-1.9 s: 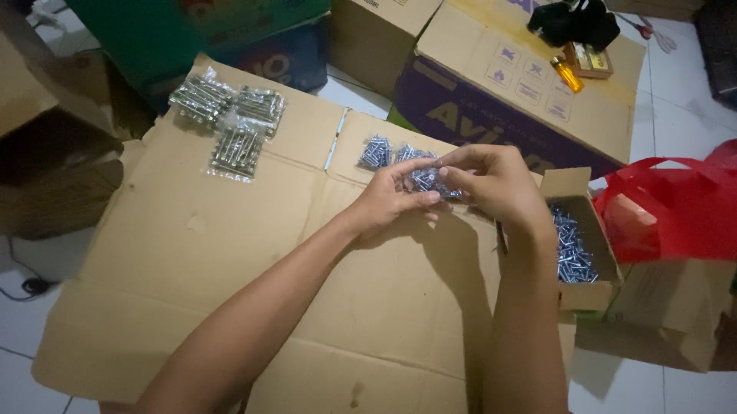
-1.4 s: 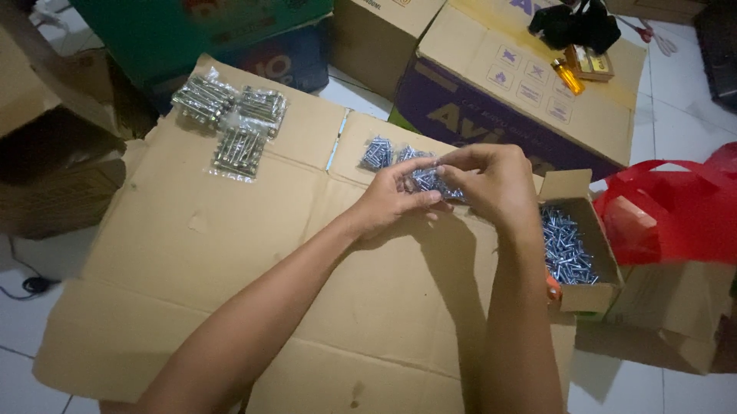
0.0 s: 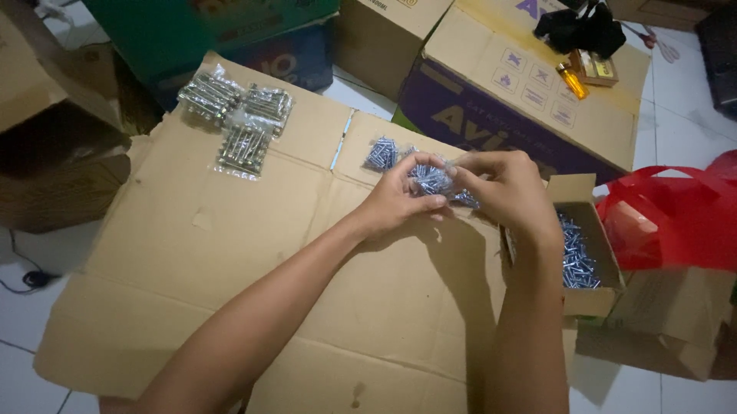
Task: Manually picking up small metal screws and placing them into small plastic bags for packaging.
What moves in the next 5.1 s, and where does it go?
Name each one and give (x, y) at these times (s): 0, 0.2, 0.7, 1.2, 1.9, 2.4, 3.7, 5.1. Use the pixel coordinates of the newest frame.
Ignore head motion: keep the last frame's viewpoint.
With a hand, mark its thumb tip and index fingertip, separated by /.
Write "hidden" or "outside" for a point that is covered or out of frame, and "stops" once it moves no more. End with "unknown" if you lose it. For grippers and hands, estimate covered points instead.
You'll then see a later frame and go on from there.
small clear plastic bag of screws: (430, 178) (430, 179) (427, 189) (429, 193) (436, 193) (435, 195) (440, 199) (432, 200)
left hand: (441, 206)/(442, 164) (442, 204)/(441, 164) (447, 214)/(453, 169) (449, 218)/(456, 173) (442, 221)/(457, 187) (442, 223)/(457, 184) (440, 230)/(460, 191) (439, 225)/(452, 185)
right hand: (456, 178)/(450, 172) (457, 176)/(448, 171) (454, 188)/(444, 186) (451, 178)/(440, 187) (524, 173)/(521, 163) (556, 231)/(558, 227) (499, 199)/(487, 183) (467, 211)/(453, 195)

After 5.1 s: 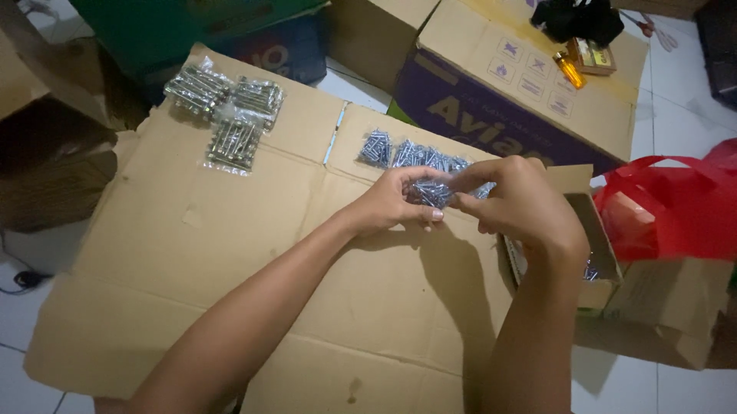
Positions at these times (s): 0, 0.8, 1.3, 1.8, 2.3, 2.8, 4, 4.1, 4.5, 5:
left hand: (437, 218)/(450, 177) (436, 217)/(449, 177) (433, 222)/(451, 181) (431, 220)/(450, 178) (433, 199)/(450, 173) (426, 199)/(449, 173) (429, 192)/(445, 169) stops
right hand: (465, 203)/(451, 188) (464, 200)/(447, 189) (454, 203)/(443, 191) (468, 189)/(456, 174) (539, 229)/(544, 233) (563, 193)/(557, 177) (456, 192)/(442, 183) (456, 193)/(441, 184) (450, 194)/(442, 187) (449, 198)/(441, 191)

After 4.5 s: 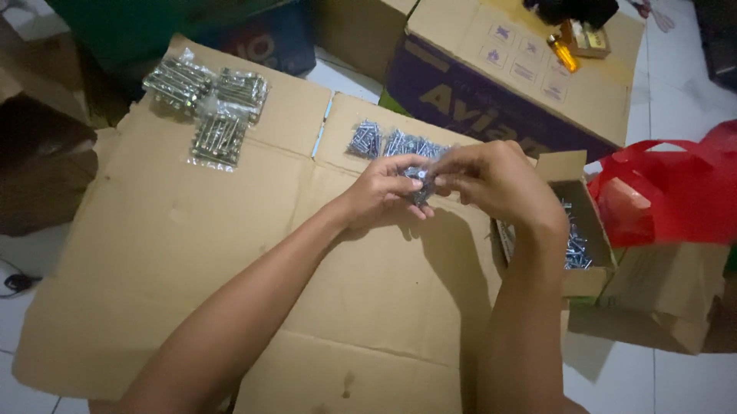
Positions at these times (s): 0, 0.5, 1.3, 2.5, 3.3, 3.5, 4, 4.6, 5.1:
left hand: (418, 185)/(436, 164) (419, 183)/(438, 163) (415, 208)/(436, 159) (419, 213)/(441, 171) (415, 211)/(441, 176) (416, 209)/(441, 175) (415, 210)/(437, 170) (422, 209)/(443, 170) (430, 199)/(441, 167)
right hand: (441, 185)/(432, 178) (439, 190)/(432, 182) (460, 166)/(460, 167) (529, 212)/(531, 212) (473, 196)/(450, 182) (456, 201)/(439, 190) (453, 203)/(420, 190) (522, 178)/(507, 161) (529, 211)/(528, 211)

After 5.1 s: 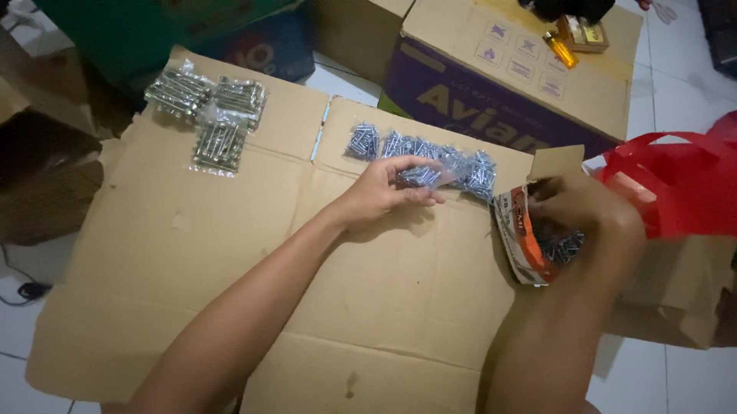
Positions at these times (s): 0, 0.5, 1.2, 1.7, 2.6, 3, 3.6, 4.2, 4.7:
left hand: (433, 200)/(443, 168) (429, 213)/(447, 170) (427, 213)/(445, 175) (425, 213)/(444, 177) (426, 211)/(443, 165) (432, 209)/(440, 163) (427, 211)/(438, 170) stops
right hand: (536, 211)/(534, 210) (532, 213)/(540, 210) (541, 211)/(546, 218) (490, 182)/(490, 157) (457, 194)/(448, 186) (450, 185)/(438, 173) (463, 190)/(439, 177) (453, 182)/(434, 180) (484, 194)/(449, 176)

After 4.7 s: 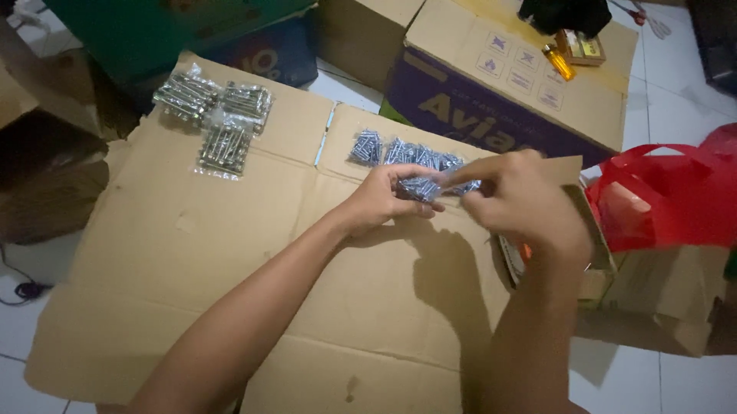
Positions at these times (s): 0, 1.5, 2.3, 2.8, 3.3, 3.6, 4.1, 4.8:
right hand: (482, 200)/(448, 182) (564, 206)/(557, 201) (466, 206)/(439, 186) (452, 198)/(428, 178) (445, 193)/(428, 179) (447, 183)/(430, 172) (448, 194)/(421, 176) (438, 188)/(422, 177)

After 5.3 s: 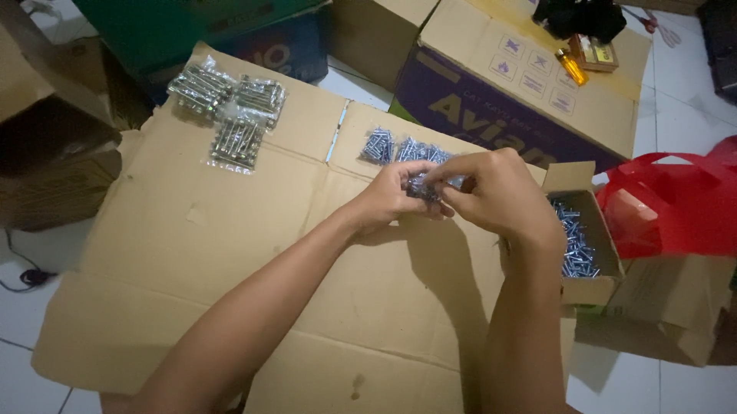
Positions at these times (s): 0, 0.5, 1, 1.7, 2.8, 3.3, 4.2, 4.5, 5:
right hand: (454, 193)/(431, 179) (493, 166)/(490, 148) (550, 210)/(551, 209) (530, 184)/(530, 175) (435, 195)/(429, 190) (460, 203)/(439, 193) (459, 202)/(429, 181) (451, 206)/(434, 189) (451, 206)/(435, 188)

